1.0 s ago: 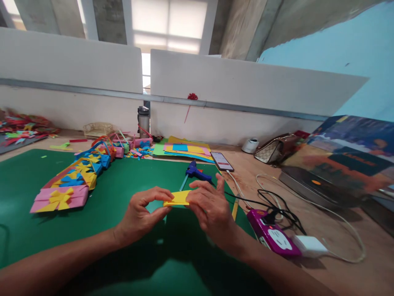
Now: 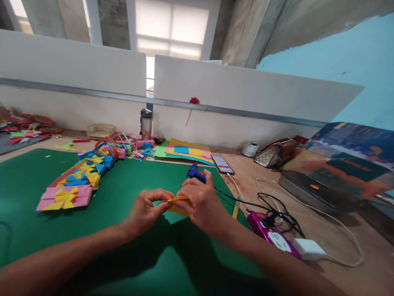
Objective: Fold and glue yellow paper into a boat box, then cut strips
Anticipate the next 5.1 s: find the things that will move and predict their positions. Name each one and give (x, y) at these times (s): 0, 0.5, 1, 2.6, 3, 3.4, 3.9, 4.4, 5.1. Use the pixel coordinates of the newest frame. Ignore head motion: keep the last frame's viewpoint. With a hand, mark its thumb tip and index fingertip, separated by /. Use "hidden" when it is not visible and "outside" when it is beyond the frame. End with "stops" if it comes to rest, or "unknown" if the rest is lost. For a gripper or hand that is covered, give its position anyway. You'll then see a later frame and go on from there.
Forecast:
folded yellow paper: (179, 205) (180, 203) (181, 202) (176, 214) (176, 215) (178, 213) (181, 199) (177, 194) (181, 200)
left hand: (174, 201)/(175, 205) (175, 202)/(175, 204) (174, 205)/(176, 207) (176, 204)/(170, 222) (176, 204)/(171, 222) (179, 219)/(179, 223) (172, 200)/(171, 203) (168, 196)/(168, 194) (176, 205)/(175, 203)
right hand: (175, 195)/(176, 198) (183, 197)/(183, 204) (183, 197)/(183, 206) (179, 203)/(179, 208) (180, 203)/(178, 208) (182, 204)/(179, 207) (183, 200)/(186, 181) (184, 213)/(182, 192) (184, 210)/(182, 202)

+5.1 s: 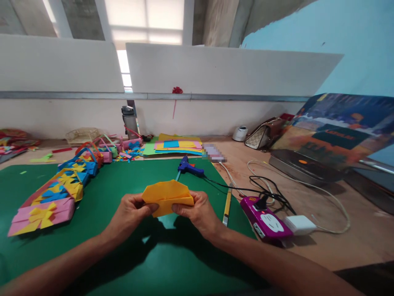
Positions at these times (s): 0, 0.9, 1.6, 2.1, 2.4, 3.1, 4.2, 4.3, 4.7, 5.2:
folded yellow paper: (167, 197) (167, 202) (167, 209) (171, 209) (172, 216) (163, 209) (158, 202) (157, 202) (158, 211) (160, 209)
left hand: (162, 204)/(163, 201) (165, 212)/(160, 217) (160, 212)/(161, 218) (159, 213)/(162, 221) (159, 216)/(163, 226) (163, 208)/(161, 219) (153, 204)/(154, 207) (152, 205)/(155, 207) (155, 211)/(160, 216) (155, 211)/(160, 216)
right hand: (168, 209)/(168, 199) (169, 209)/(168, 210) (175, 207)/(170, 209) (173, 208)/(173, 183) (175, 219)/(160, 207) (174, 223)/(163, 211) (180, 220)/(181, 211) (180, 220)/(178, 215) (185, 210)/(184, 216) (184, 208)/(186, 216)

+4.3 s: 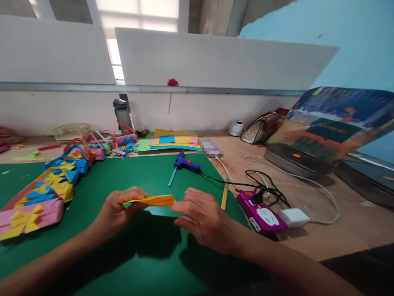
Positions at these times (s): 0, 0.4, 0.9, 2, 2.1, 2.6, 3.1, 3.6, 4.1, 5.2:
folded yellow paper: (152, 201) (153, 209) (156, 207) (162, 192) (164, 192) (166, 189) (164, 189) (163, 197) (165, 199) (161, 219)
left hand: (147, 203)/(150, 205) (150, 210)/(155, 215) (150, 210)/(155, 214) (161, 201)/(163, 193) (162, 201)/(165, 195) (166, 206)/(167, 200) (166, 207)/(165, 200) (165, 209)/(165, 201) (152, 202)/(143, 188) (161, 217)/(163, 223)
right hand: (176, 218)/(174, 213) (181, 207)/(180, 213) (181, 205)/(182, 213) (162, 218)/(158, 204) (162, 216)/(159, 204) (160, 216)/(156, 206) (166, 211)/(163, 205) (180, 197)/(177, 193) (176, 204)/(176, 207) (165, 218)/(162, 221)

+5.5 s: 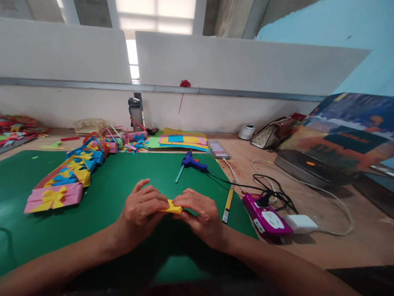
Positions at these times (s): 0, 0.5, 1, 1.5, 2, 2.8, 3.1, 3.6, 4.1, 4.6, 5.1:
folded yellow paper: (169, 208) (166, 203) (162, 198) (164, 183) (167, 179) (168, 190) (169, 192) (170, 200) (169, 200) (168, 198) (169, 193)
left hand: (169, 205)/(170, 211) (167, 205)/(170, 212) (167, 204)/(170, 210) (157, 186)/(141, 156) (159, 185)/(162, 184) (164, 194)/(167, 193) (166, 197)/(167, 194) (171, 206)/(174, 198) (172, 202)/(174, 196) (171, 198)/(173, 192) (168, 195)/(169, 192)
right hand: (173, 214)/(172, 208) (173, 211)/(170, 208) (176, 208)/(168, 209) (183, 188)/(182, 191) (182, 190)/(184, 191) (180, 194)/(187, 195) (179, 199)/(182, 197) (175, 207)/(170, 203) (173, 203)/(170, 200) (176, 197)/(174, 198) (178, 194)/(179, 194)

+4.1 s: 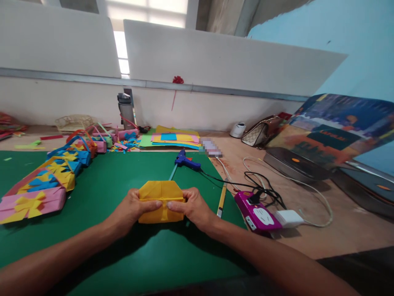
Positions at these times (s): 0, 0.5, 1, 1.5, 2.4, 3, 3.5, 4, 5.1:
folded yellow paper: (161, 202) (160, 199) (161, 195) (159, 207) (160, 219) (158, 221) (160, 221) (159, 221) (162, 223)
left hand: (165, 204)/(167, 197) (163, 200)/(166, 193) (161, 196)/(161, 192) (159, 206)/(160, 204) (152, 207)/(156, 212) (143, 214)/(155, 211) (138, 216)/(150, 214) (123, 217)/(147, 212) (150, 216)/(162, 210)
right hand: (166, 206)/(162, 202) (169, 199)/(167, 199) (171, 195)/(172, 195) (170, 203)/(178, 208) (174, 206)/(167, 212) (177, 216)/(169, 213) (186, 221)/(170, 214) (181, 215)/(162, 209) (201, 202)/(187, 201)

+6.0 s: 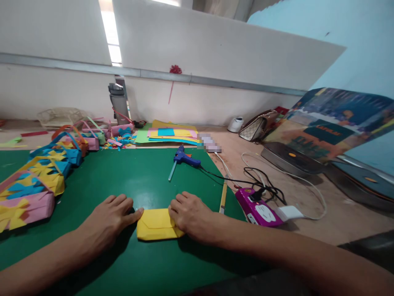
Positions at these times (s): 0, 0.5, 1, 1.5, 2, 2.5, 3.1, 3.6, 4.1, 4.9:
folded yellow paper: (161, 224) (163, 223) (161, 223) (161, 223) (162, 224) (162, 224) (162, 222) (163, 222) (159, 218) (164, 203)
left hand: (126, 212)/(143, 210) (159, 272)/(163, 227) (159, 278)/(162, 232) (162, 281)/(163, 235) (161, 275)/(160, 242) (159, 268)/(160, 243) (159, 268)/(160, 241) (158, 262)/(158, 242) (154, 244)/(154, 241) (163, 202)/(155, 208)
right hand: (176, 217)/(175, 215) (169, 211)/(173, 215) (153, 208)/(159, 212) (145, 210)/(151, 212) (143, 213)/(150, 212) (146, 212)/(151, 213) (182, 208)/(187, 212) (183, 208)/(188, 212) (171, 192)/(170, 194) (171, 201)/(174, 188)

